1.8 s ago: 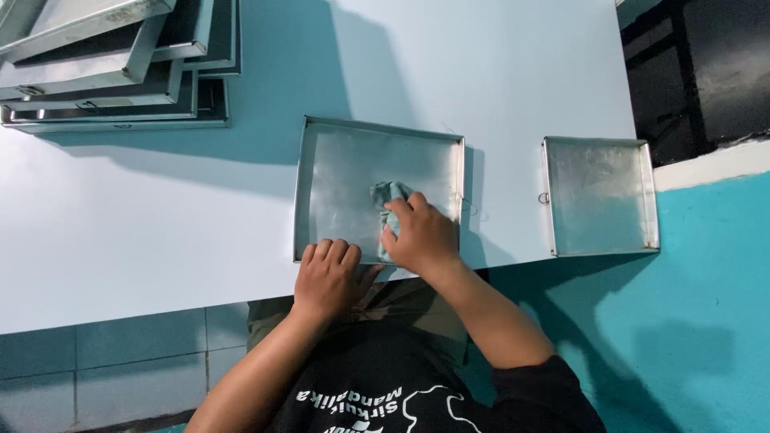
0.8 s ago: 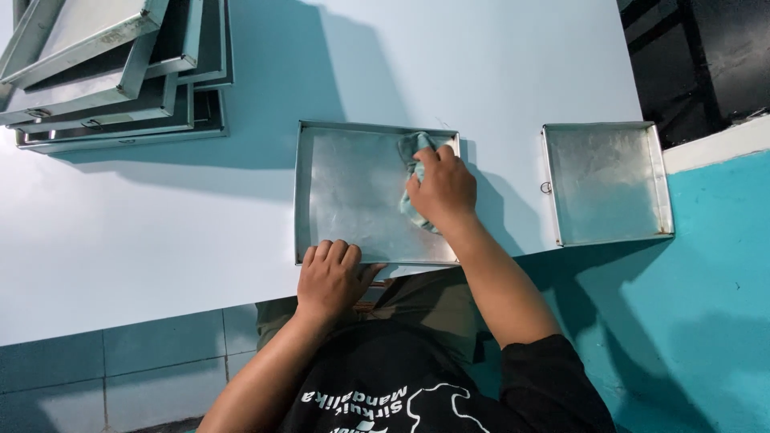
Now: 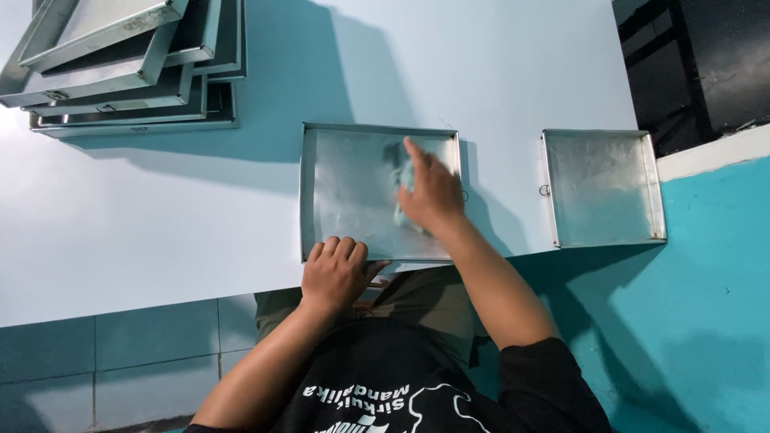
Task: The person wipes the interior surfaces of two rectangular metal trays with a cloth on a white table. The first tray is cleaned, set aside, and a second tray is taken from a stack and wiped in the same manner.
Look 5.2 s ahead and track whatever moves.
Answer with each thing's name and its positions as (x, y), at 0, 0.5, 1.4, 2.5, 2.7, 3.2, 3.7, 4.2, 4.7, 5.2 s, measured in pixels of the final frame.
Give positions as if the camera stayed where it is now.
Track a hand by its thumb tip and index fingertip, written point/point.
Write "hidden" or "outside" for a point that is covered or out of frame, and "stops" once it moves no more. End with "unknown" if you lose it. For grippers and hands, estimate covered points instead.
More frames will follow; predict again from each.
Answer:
teal cleaning cloth: (402, 177) (374, 208) (357, 235) (396, 177) (350, 167) (323, 177) (385, 229) (406, 205) (417, 168) (360, 174)
left hand: (383, 262)/(357, 260) (376, 265)/(353, 256) (296, 205)/(291, 211) (298, 207)/(294, 211) (297, 205)/(294, 211) (299, 207)/(297, 213) (297, 208)/(294, 215) (369, 239)/(359, 226) (395, 263)/(382, 261) (391, 261)/(383, 261)
right hand: (406, 189)/(408, 141) (383, 224)/(371, 193) (365, 249)/(343, 247) (401, 184)/(401, 151) (353, 179)/(347, 147) (331, 194)/(321, 176) (399, 242)/(372, 234) (418, 226)/(401, 198) (418, 182)/(420, 157) (366, 189)/(353, 169)

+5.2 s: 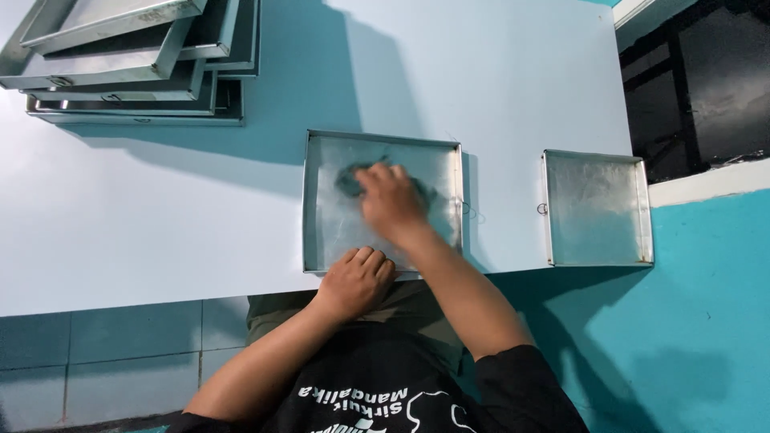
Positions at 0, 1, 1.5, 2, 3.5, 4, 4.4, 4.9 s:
rectangular metal tray: (384, 204) (376, 209) (407, 176) (383, 223) (365, 208) stops
teal cleaning cloth: (365, 182) (464, 236) (511, 240) (535, 286) (414, 209) (428, 177) (382, 211) (424, 170)
left hand: (391, 271)/(383, 270) (303, 209)/(289, 193) (284, 194)/(281, 187) (279, 214)/(278, 225) (392, 273)/(380, 228) (388, 273)/(381, 231) (386, 276)/(379, 237) (385, 277)/(382, 238)
right hand: (370, 197)/(358, 176) (467, 209)/(461, 200) (524, 220)/(506, 201) (563, 266)/(539, 230) (399, 241)/(405, 208) (427, 184)/(432, 160) (385, 240)/(375, 221) (417, 189)/(414, 169)

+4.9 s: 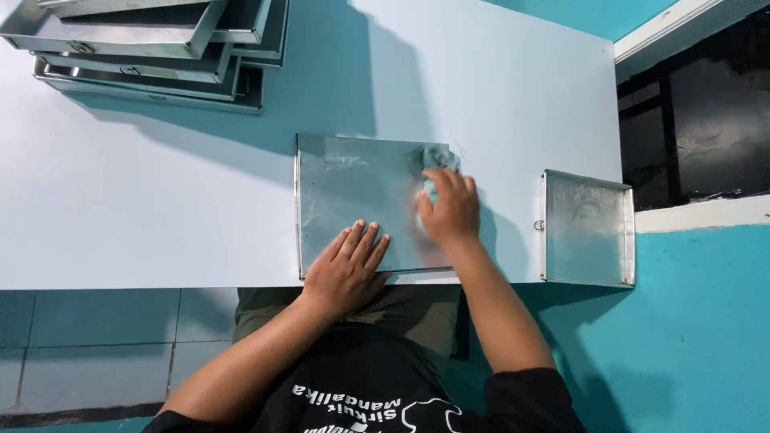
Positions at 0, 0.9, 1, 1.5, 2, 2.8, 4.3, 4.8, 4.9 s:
teal cleaning cloth: (434, 176) (405, 207) (406, 204) (381, 226) (403, 186) (333, 200) (331, 164) (347, 170) (324, 197)
left hand: (389, 277)/(389, 238) (385, 276)/(391, 246) (386, 275)/(384, 243) (338, 242)/(303, 209) stops
right hand: (426, 193)/(425, 174) (403, 229)/(398, 210) (403, 226)/(399, 208) (378, 249)/(374, 233) (398, 205)/(398, 185) (337, 225)/(328, 206) (330, 191)/(324, 172) (352, 197)/(348, 177) (328, 225)/(319, 205)

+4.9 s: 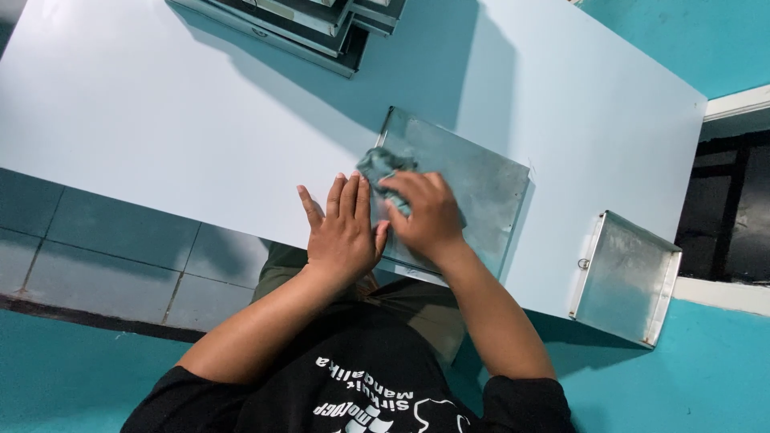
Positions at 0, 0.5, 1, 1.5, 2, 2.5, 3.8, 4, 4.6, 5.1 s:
rectangular metal tray: (444, 201) (444, 203) (442, 202) (463, 197) (435, 204) stops
teal cleaning cloth: (390, 176) (425, 160) (391, 206) (408, 197) (379, 224) (406, 246) (389, 239) (407, 221) (470, 221) (443, 217)
left hand: (388, 223)/(365, 181) (398, 250)/(358, 193) (380, 257)/(357, 216) (363, 226)/(355, 201) (391, 163)/(372, 144) (392, 162)/(375, 143) (391, 162)/(375, 154) stops
right hand: (385, 205)/(383, 182) (428, 187)/(431, 145) (385, 222)/(383, 202) (400, 208)/(401, 191) (370, 243)/(374, 231) (404, 264)/(399, 252) (390, 255)/(384, 242) (406, 238)/(399, 224) (465, 232)/(467, 215) (436, 227)/(437, 205)

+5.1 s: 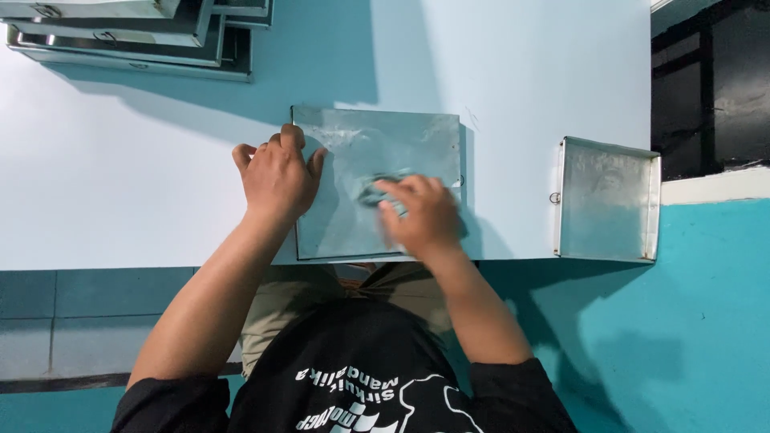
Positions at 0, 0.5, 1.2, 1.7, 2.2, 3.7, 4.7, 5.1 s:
teal cleaning cloth: (387, 195) (434, 205) (456, 185) (427, 190) (422, 194) (402, 213) (416, 203) (432, 137)
left hand: (320, 151)/(299, 152) (318, 149)/(300, 150) (318, 149)/(300, 150) (318, 148)/(300, 151) (318, 148)/(300, 152) (317, 149)/(302, 154) (387, 265)/(401, 240) (388, 264)/(400, 241)
right hand: (384, 206)/(378, 185) (431, 217)/(433, 198) (457, 191)/(458, 175) (427, 202)/(425, 182) (423, 205)/(416, 186) (410, 226)/(399, 215) (420, 215)/(412, 198) (429, 143)/(431, 126)

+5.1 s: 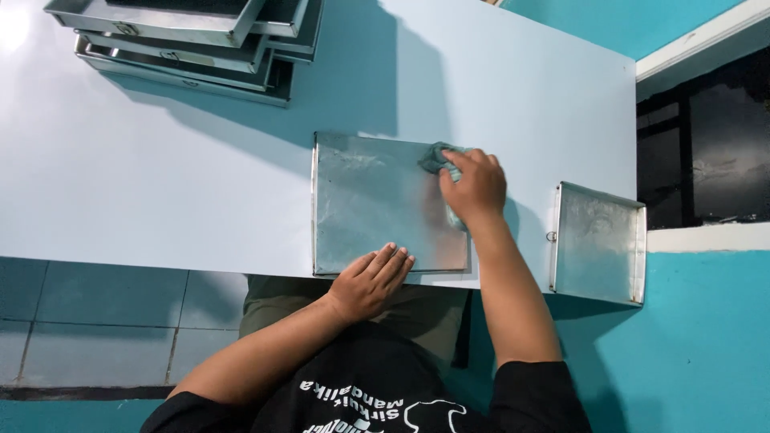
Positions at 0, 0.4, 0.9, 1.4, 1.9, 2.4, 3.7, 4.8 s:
rectangular metal tray: (391, 206) (390, 205) (393, 203) (392, 207) (395, 203) (396, 204) (394, 203) (349, 228)
teal cleaning cloth: (444, 170) (382, 205) (382, 184) (351, 147) (332, 226) (326, 244) (453, 176) (472, 225)
left hand: (397, 284)/(409, 262) (396, 284)/(409, 261) (396, 284)/(410, 262) (398, 285)/(410, 265) (398, 283)/(407, 269) (401, 288)/(400, 283) (396, 278)/(410, 260) (349, 294)/(369, 270)
right hand: (440, 175)/(443, 159) (382, 216)/(375, 202) (380, 197)/(383, 177) (348, 156)/(349, 146) (334, 233)/(324, 227) (336, 256)/(326, 248) (449, 167)/(454, 150) (472, 214)/(480, 201)

